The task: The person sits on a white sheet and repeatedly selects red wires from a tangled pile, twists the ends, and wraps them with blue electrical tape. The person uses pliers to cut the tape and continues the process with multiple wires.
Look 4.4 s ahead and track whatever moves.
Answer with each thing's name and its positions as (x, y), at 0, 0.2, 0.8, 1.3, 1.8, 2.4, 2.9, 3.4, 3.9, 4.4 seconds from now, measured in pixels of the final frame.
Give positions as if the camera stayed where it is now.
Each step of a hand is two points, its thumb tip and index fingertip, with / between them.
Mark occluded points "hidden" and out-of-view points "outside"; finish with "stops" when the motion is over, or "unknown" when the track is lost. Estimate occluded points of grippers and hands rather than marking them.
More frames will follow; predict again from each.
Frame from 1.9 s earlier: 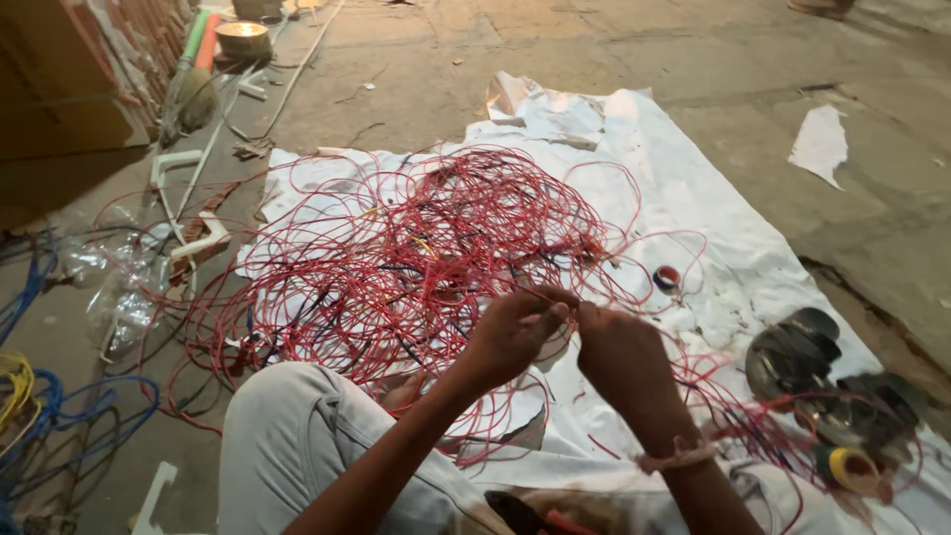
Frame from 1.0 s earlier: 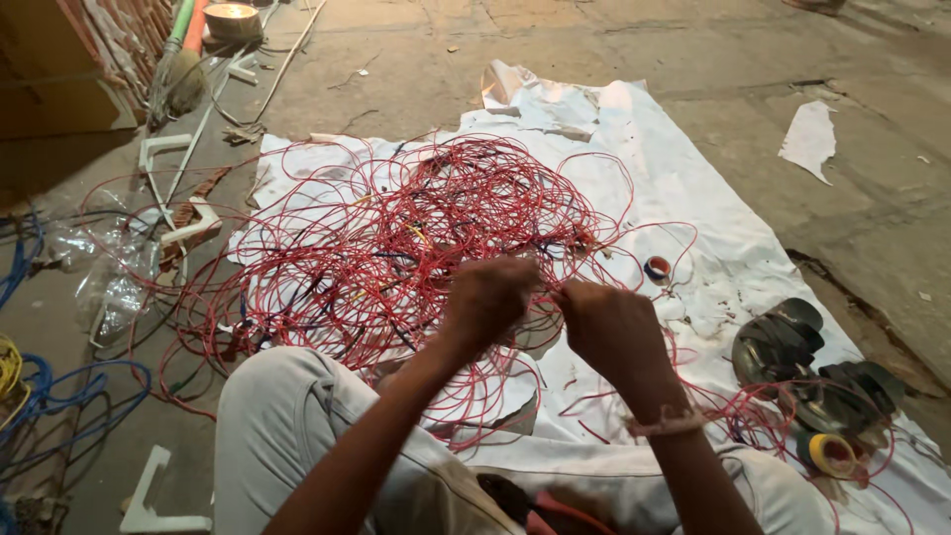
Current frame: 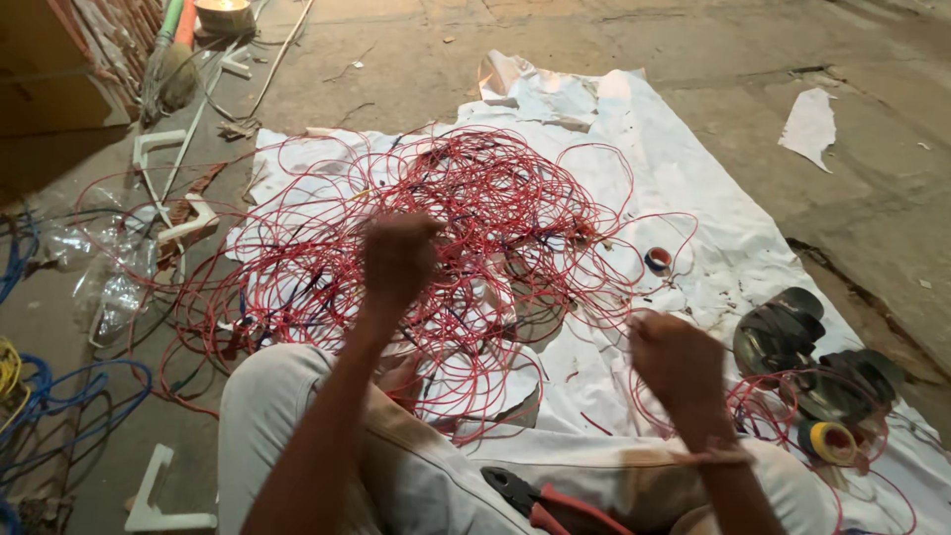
red wire strand with taped joints: (535, 276) (520, 273) (558, 309) (574, 285) (561, 304) (526, 216) (575, 300) (566, 246) (515, 244) (554, 248)
left hand: (439, 232)/(445, 233) (366, 208)/(370, 208) (525, 301)/(539, 303) (501, 278)/(503, 246) (488, 256)/(478, 261) (328, 181)/(322, 192) (557, 303)/(544, 299) (424, 215)/(431, 227) (339, 180)/(339, 202) (354, 211)/(358, 213)
right hand: (630, 321)/(641, 338) (659, 335)/(677, 357) (572, 315)/(599, 327) (643, 327)/(673, 357) (629, 362)/(638, 362) (723, 241)/(736, 251) (590, 299)/(603, 300) (685, 285)/(696, 282) (682, 283)/(700, 267) (743, 318)/(744, 315)

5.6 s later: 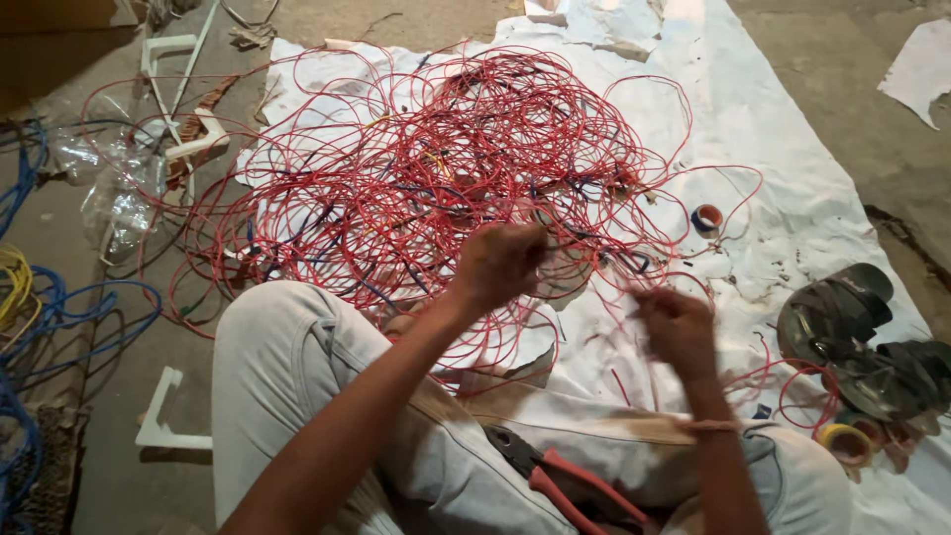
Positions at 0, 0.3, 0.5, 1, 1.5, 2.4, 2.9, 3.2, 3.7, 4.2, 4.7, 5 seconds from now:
red wire strand with taped joints: (594, 262) (650, 260) (655, 263) (674, 280) (650, 291) (661, 292) (639, 261) (627, 207) (653, 251) (648, 263) (660, 214) (457, 118)
blue electrical tape roll: hidden hidden hidden hidden (699, 333) (749, 318) (659, 310) (646, 310) (622, 310) (753, 329) (685, 291) hidden
left hand: (550, 250)/(536, 249) (535, 238)/(545, 236) (516, 229)/(537, 213) (501, 262)/(502, 254) (547, 297)/(567, 255) (618, 299)/(614, 289) (632, 247)/(606, 241) (514, 103)/(493, 123) (631, 250)/(628, 236) (496, 228)/(502, 221) (593, 128)/(602, 120) outside/(337, 6)
right hand: (653, 298)/(646, 301) (767, 296)/(776, 301) (727, 303)/(743, 296) (730, 320)/(789, 288) (712, 295)/(709, 292) (733, 286)/(760, 280) (645, 294)/(652, 282) (703, 310)/(740, 289) (629, 264)/(642, 241) (827, 299)/(815, 297) (658, 286)/(693, 248) (625, 264)/(623, 257)

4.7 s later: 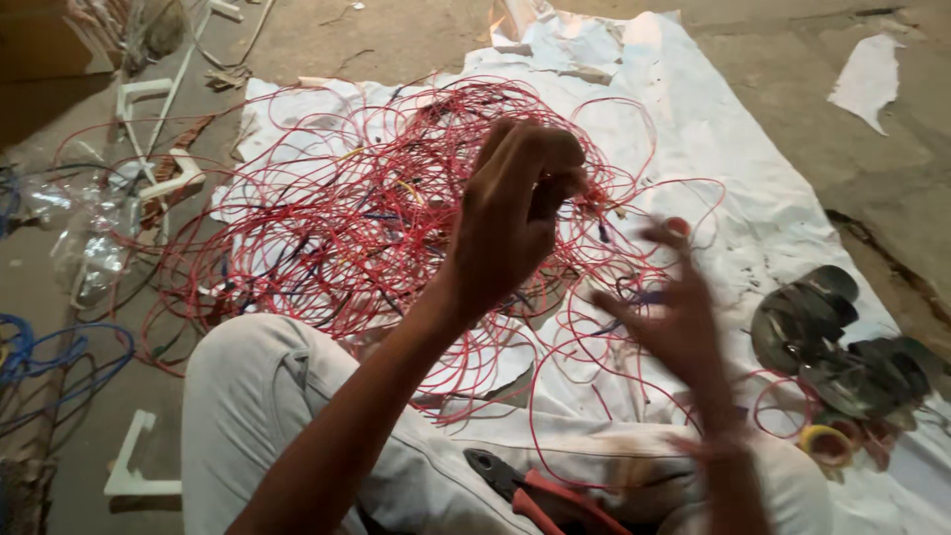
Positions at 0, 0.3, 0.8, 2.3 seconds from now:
red wire strand with taped joints: (602, 230) (413, 149) (346, 147) (546, 230)
blue electrical tape roll: (648, 302) hidden hidden (605, 293)
left hand: (533, 153)/(538, 145) (312, 45)/(283, 52) (206, 32)/(177, 41) (530, 192)/(505, 199)
right hand: (622, 299)/(652, 260) (591, 279)/(589, 273) (561, 300)/(564, 298) (568, 267)/(576, 262)

